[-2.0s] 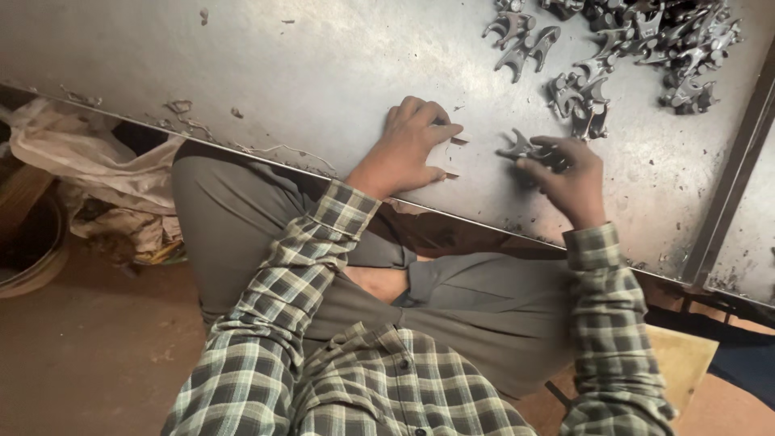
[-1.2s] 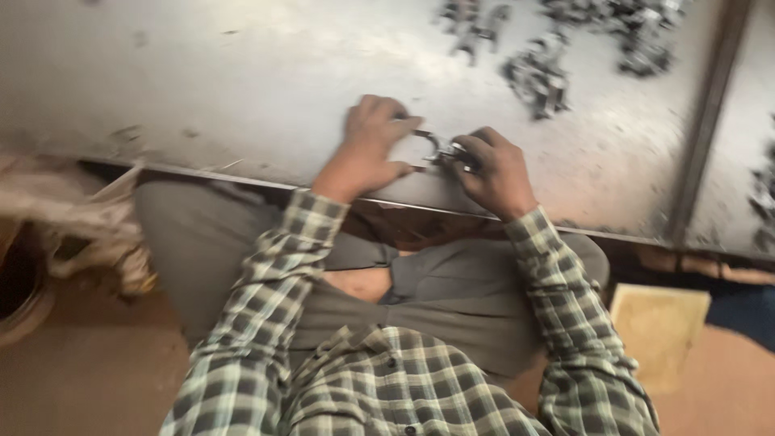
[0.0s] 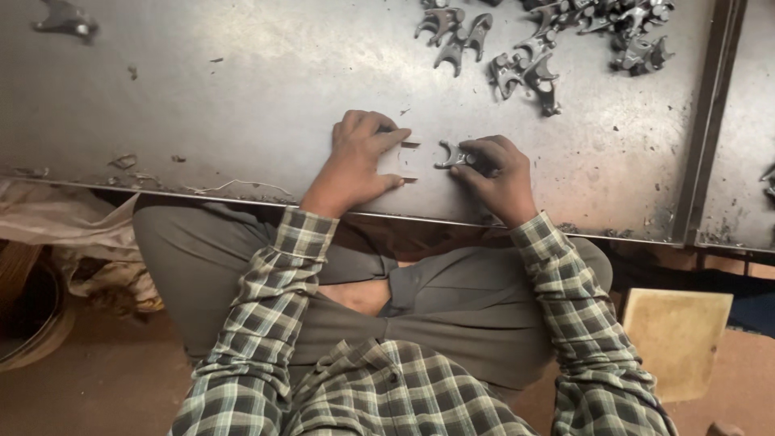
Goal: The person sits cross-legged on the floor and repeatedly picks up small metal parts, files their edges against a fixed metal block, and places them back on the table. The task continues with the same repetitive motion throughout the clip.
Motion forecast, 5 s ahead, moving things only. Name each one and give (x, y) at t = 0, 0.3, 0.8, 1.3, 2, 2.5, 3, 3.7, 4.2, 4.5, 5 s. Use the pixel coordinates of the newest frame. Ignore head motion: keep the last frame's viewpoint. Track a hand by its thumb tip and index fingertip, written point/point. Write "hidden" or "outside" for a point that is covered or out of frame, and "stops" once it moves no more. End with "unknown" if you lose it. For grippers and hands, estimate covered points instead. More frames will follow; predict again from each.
forked metal part: (458, 156) (412, 158) hidden hidden hidden hidden hidden hidden hidden hidden hidden
forked metal part: (547, 98) (547, 98) (553, 81) (467, 129) (423, 134) (545, 68) hidden hidden hidden hidden hidden
forked metal part: (503, 76) (503, 76) (503, 76) (503, 76) (503, 76) (503, 76) (514, 94) (444, 144) (439, 143) (563, 106) hidden
left hand: (399, 185)/(408, 135) (385, 185)/(393, 132) (400, 168)/(409, 117) (402, 169)/(411, 115) (399, 169)/(407, 117) (401, 164)/(410, 109) (418, 172)/(427, 120) (420, 175)/(427, 125) (414, 172)/(423, 122) stops
right hand: (456, 171)/(465, 146) (414, 169)/(422, 147) (559, 86)/(577, 68) (463, 152)/(473, 119) (429, 153)/(432, 130) (570, 71)/(566, 45) (511, 92)/(509, 75) (456, 154)/(461, 137) (454, 148)/(453, 133) (575, 96)/(577, 74) (516, 55)/(535, 54)

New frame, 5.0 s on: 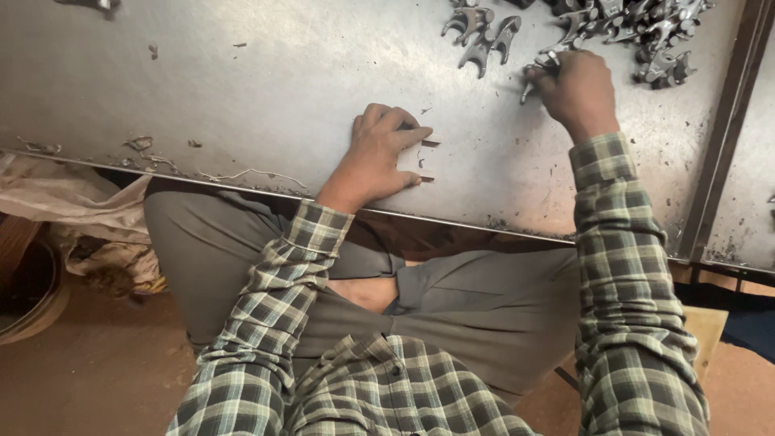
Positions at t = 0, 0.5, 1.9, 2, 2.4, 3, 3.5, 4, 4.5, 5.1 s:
forked metal part: (539, 75) (488, 139) (450, 162) (448, 163) (473, 179) hidden hidden hidden hidden hidden
left hand: (417, 184)/(430, 134) (420, 182)/(434, 136) (416, 186)/(427, 138) (413, 186)/(425, 137) (389, 189)/(403, 142) (401, 189)/(414, 140) outside (478, 322)/(477, 232) (409, 200)/(414, 143) (411, 194)/(415, 139)
right hand: (529, 74)/(548, 75) (512, 143)/(504, 126) (457, 174)/(461, 149) (451, 171)/(455, 147) (496, 190)/(492, 167) (457, 163)/(489, 125) (477, 139)/(499, 119) (462, 152)/(472, 131) outside (552, 122)/(550, 103)

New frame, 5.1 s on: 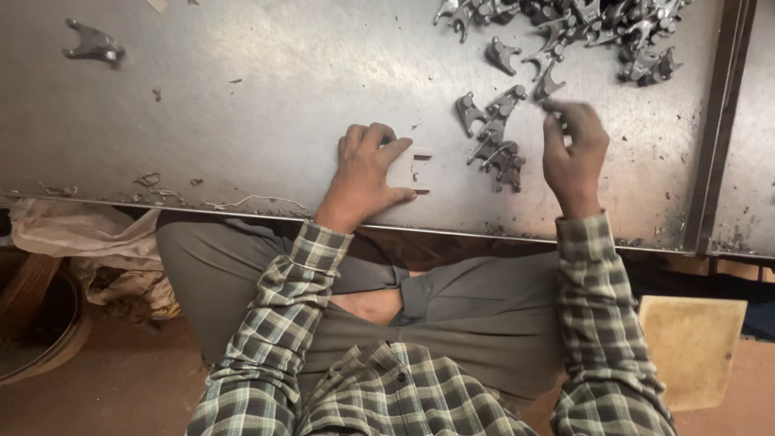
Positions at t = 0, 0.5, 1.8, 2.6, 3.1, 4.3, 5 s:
forked metal part: (494, 150) (500, 159) (439, 172) hidden hidden hidden hidden
forked metal part: (509, 170) (509, 170) hidden (515, 181) (472, 180) (526, 167) hidden
forked metal part: (489, 133) (489, 133) (489, 133) (489, 133) (489, 133) (489, 133) (478, 144)
right hand: (546, 119)/(542, 99) (506, 162)/(508, 142) (454, 184)/(451, 164) (532, 181)/(526, 161) (482, 188)/(485, 175) (541, 179)/(546, 160) (492, 155)/(487, 139)

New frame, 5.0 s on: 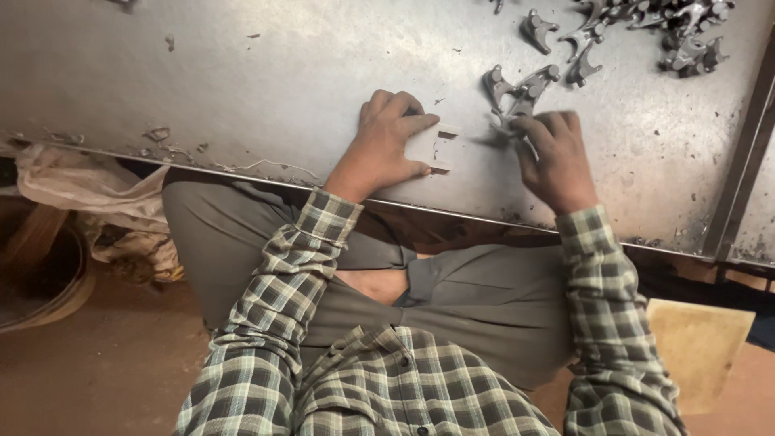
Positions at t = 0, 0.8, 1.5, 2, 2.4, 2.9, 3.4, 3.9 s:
forked metal part: (509, 125) (462, 150) hidden hidden hidden hidden hidden hidden
forked metal part: (524, 101) (524, 101) (516, 107) (462, 147) (450, 141) (569, 107) hidden hidden
forked metal part: (496, 86) (496, 86) (496, 86) (496, 86) (496, 86) (496, 86) (509, 123) (463, 145)
right hand: (519, 140)/(516, 122) (472, 163)/(477, 140) (535, 119)/(526, 95) (473, 165)/(473, 150) (462, 157)/(461, 147) (535, 105)/(547, 75) (509, 124)/(507, 109) (468, 158)/(474, 134)

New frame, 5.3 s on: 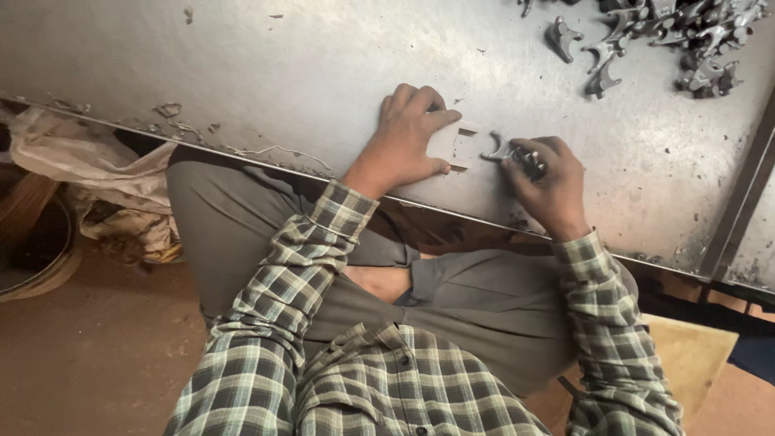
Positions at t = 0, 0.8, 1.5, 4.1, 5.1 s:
forked metal part: (601, 81) (601, 81) (535, 157) hidden hidden
bunch of forked metal parts: hidden hidden hidden outside (587, 110)
right hand: (508, 164)/(517, 145) outside (562, 149)/(556, 139) outside (512, 177)/(521, 157)

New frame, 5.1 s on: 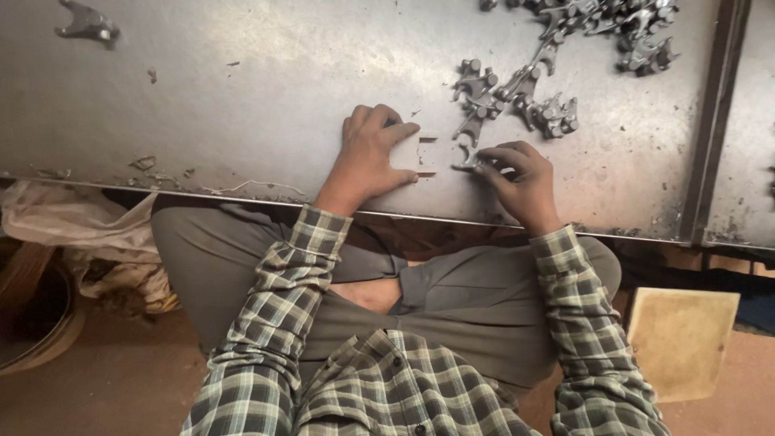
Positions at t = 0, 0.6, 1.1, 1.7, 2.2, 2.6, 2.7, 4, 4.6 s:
forked metal part: (472, 160) (438, 154) hidden hidden hidden hidden hidden hidden hidden
forked metal part: (471, 126) (471, 126) (472, 134) (450, 161) (441, 153) (457, 148) (510, 135) hidden hidden
forked metal part: (483, 104) (483, 104) (483, 104) (483, 104) (483, 104) (483, 104) (483, 104) (443, 154) (436, 149)
right hand: (479, 172)/(483, 152) (450, 166)/(453, 147) (483, 146)/(471, 125) (457, 173)/(461, 151) (450, 163)/(453, 142) (469, 155)/(472, 135) (502, 139)/(506, 118) (453, 166)/(456, 145) (453, 161)/(451, 136)

